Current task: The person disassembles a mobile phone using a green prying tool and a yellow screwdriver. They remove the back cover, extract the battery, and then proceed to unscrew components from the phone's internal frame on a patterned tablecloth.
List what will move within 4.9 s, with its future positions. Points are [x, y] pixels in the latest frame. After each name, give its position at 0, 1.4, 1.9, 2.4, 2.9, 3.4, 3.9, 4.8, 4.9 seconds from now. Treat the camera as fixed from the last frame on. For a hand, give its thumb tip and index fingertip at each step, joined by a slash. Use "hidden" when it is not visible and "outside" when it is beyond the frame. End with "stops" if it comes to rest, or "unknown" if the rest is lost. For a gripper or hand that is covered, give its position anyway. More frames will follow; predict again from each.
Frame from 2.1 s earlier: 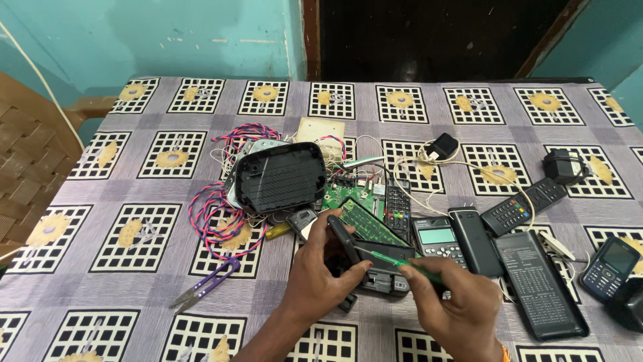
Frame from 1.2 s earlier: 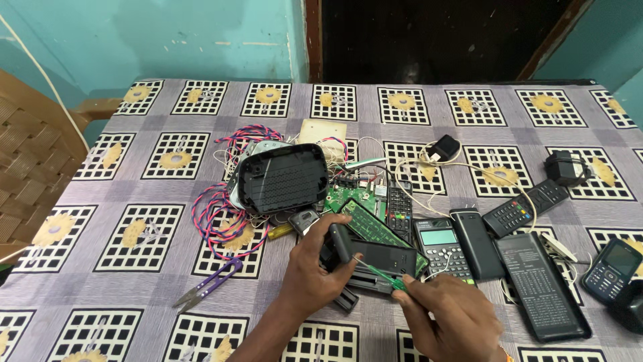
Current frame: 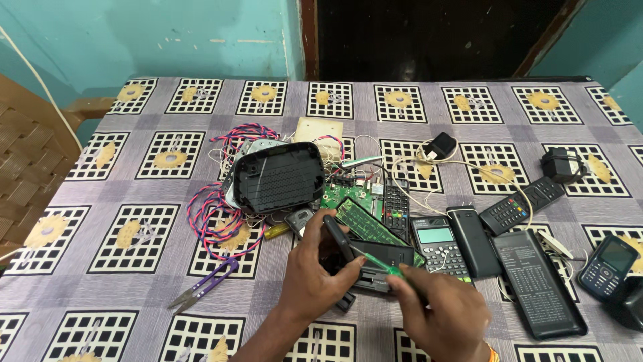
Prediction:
black mobile phone body: [338, 238] [335, 239] [313, 232] [313, 231] [313, 229] [312, 226] [313, 227] [330, 235] [329, 235]
black phone back cover: [341, 237] [338, 238] [316, 229] [317, 228] [317, 226] [316, 224] [317, 225] [332, 233] [332, 233]
green prying screwdriver: [392, 270] [408, 250] [386, 263] [380, 268] [380, 266] [382, 264] [385, 268] [407, 253] [404, 253]
left hand: [362, 261]/[332, 211] [350, 249]/[324, 205] [299, 215]/[306, 191] [297, 214]/[308, 194] [296, 214]/[307, 193] [302, 215]/[304, 192] [308, 216]/[305, 194] [340, 243]/[321, 194] [337, 240]/[320, 193]
right hand: [391, 277]/[407, 270] [418, 255]/[416, 245] [399, 274]/[401, 260] [391, 279]/[393, 261] [391, 278]/[394, 264] [394, 272]/[395, 257] [393, 277]/[395, 258] [405, 258]/[406, 247] [404, 258]/[407, 248]

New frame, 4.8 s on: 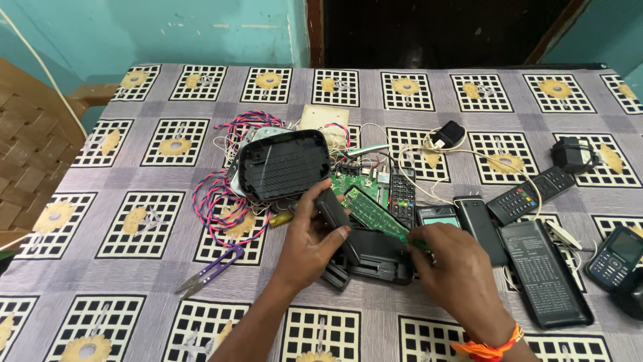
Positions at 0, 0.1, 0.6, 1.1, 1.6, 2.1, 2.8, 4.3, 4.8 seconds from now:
black mobile phone body: [337, 223] [335, 223] [320, 219] [318, 219] [317, 219] [318, 219] [314, 220] [353, 249] [360, 280]
black phone back cover: [339, 221] [338, 221] [324, 215] [323, 215] [321, 216] [321, 216] [318, 211] [355, 249] [360, 280]
green prying screwdriver: [414, 242] [411, 242] [381, 248] [382, 248] [380, 253] [379, 253] [395, 249] [405, 241] [398, 267]
left hand: [346, 231]/[327, 182] [344, 229]/[326, 181] [309, 203]/[306, 179] [307, 202]/[305, 180] [314, 206]/[301, 180] [318, 209]/[302, 180] [300, 203]/[295, 178] [343, 233]/[362, 217] [347, 229]/[382, 260]
right hand: [412, 247]/[413, 237] [410, 247]/[414, 238] [405, 264]/[388, 242] [406, 265]/[388, 240] [416, 273]/[389, 244] [415, 270]/[388, 244] [412, 260]/[401, 245] [391, 274]/[386, 225] [389, 297]/[378, 248]

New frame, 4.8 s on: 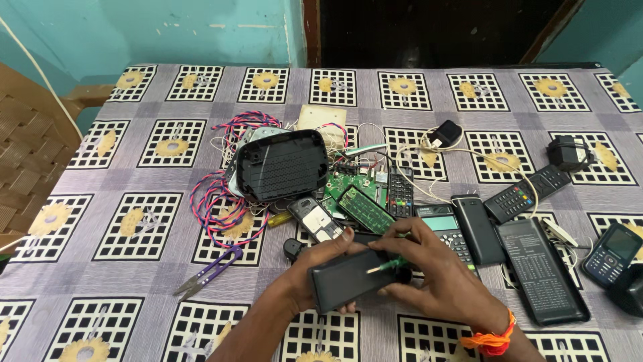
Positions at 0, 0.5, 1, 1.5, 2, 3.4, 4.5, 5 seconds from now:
black mobile phone body: [357, 278] [361, 231] [339, 216] [332, 217] [332, 218] [325, 218] [327, 218] [333, 222]
black phone back cover: [357, 278] [363, 228] [341, 213] [334, 214] [334, 215] [329, 215] [333, 215] [375, 192]
green prying screwdriver: [394, 263] [402, 243] [406, 232] [388, 237] stops
left hand: [343, 227]/[378, 257] [342, 244]/[351, 206] [338, 225]/[327, 194] [333, 225]/[320, 193] [334, 225]/[320, 194] [329, 224]/[316, 198] [334, 224]/[318, 201] [340, 227]/[327, 201]
right hand: [386, 294]/[374, 245] [389, 267]/[385, 237] [408, 242]/[402, 220] [402, 252]/[394, 235] [400, 253]/[393, 234] [403, 258]/[391, 240] [414, 260]/[390, 237] [402, 257]/[399, 243]

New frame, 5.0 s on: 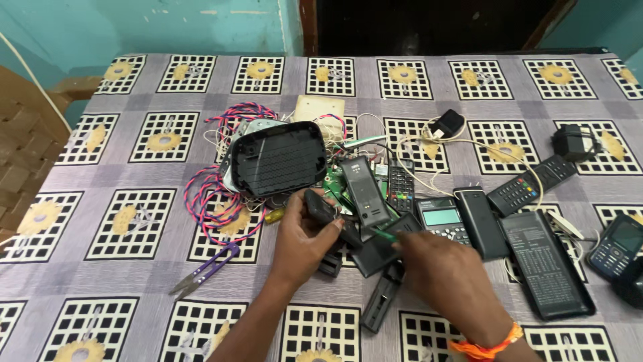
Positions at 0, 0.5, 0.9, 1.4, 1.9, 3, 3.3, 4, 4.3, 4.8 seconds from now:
black mobile phone body: [331, 217] [338, 215] [345, 221] [314, 209] [371, 294] [375, 310] stops
green prying screwdriver: [387, 236] [420, 214] [419, 200] [383, 240] [413, 221] [404, 205] [407, 206] [440, 215] [436, 219] [439, 221]
yellow screwdriver: [273, 216] [273, 216] [273, 216] [273, 216] [273, 216] [273, 216] [273, 216] [280, 213] [283, 212] [270, 194]
flat black plastic cover: [384, 247] [384, 247] [384, 247] [380, 253] [414, 226] [382, 245] [382, 245] [405, 244] [406, 240] [410, 240]
black battery charger: [381, 301] [381, 301] [381, 301] [381, 301] [405, 273] [413, 284] stops
opened phone with white interior: hidden hidden hidden hidden [312, 219] [312, 219] [312, 219] [312, 219] [316, 223] [323, 245]
left hand: [338, 222]/[324, 196] [334, 225]/[327, 183] [342, 233]/[338, 191] [302, 213]/[299, 174] [373, 285]/[388, 254] [372, 285]/[378, 267] [332, 242]/[334, 236] [281, 214]/[282, 204] [281, 216]/[278, 208] [263, 197]/[259, 185]
right hand: [401, 252]/[398, 237] [437, 228]/[428, 207] [434, 231]/[420, 211] [391, 296]/[380, 251] [427, 264]/[407, 230] [411, 230]/[403, 215] [410, 230]/[403, 216] [430, 216]/[423, 199] [425, 218]/[423, 205] [429, 221]/[427, 206]

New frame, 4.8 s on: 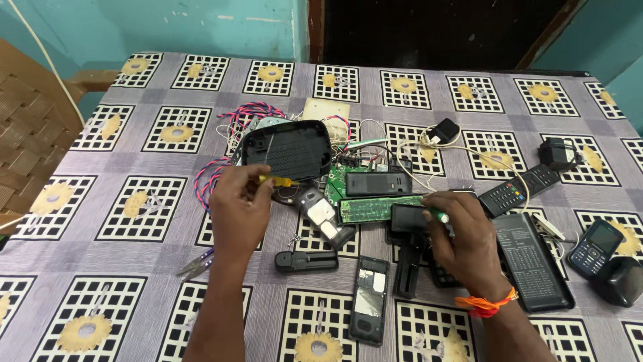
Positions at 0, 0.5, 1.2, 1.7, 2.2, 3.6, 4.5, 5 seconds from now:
black mobile phone body: [370, 299] [370, 299] [370, 299] [367, 290] [361, 286] [358, 286] stops
green prying screwdriver: [437, 214] [421, 230] [425, 221] stops
yellow screwdriver: [276, 181] [372, 208] [425, 230] [406, 253] [392, 248] [401, 257] [387, 236] [381, 239]
flat black plastic cover: [414, 219] [432, 220] stops
left hand: [270, 183]/[267, 171] [339, 217]/[339, 205] [389, 297]/[358, 276] [359, 330]/[351, 278] [327, 320]/[356, 292] stops
right hand: [428, 215]/[427, 200] [429, 228]/[404, 206] [449, 219]/[442, 215] [407, 239]/[399, 234] [406, 233]/[398, 230] [392, 236]/[385, 212] [385, 248]/[374, 227] [381, 240]/[375, 227]

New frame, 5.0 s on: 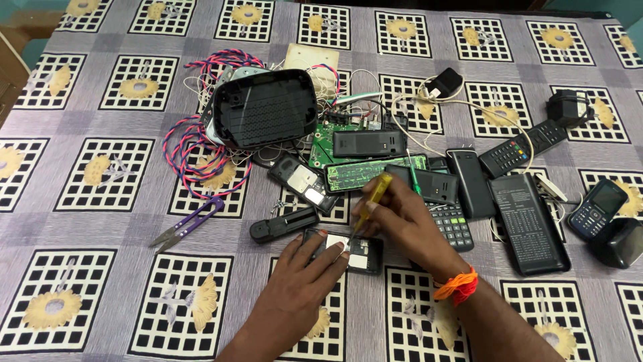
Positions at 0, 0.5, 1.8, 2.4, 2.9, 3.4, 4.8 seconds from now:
right hand: [371, 205]/[365, 191] [380, 209]/[379, 158] [365, 205]/[375, 157] [362, 207]/[369, 158] [359, 215]/[360, 172] [367, 216]/[370, 177] [363, 215]/[365, 172]

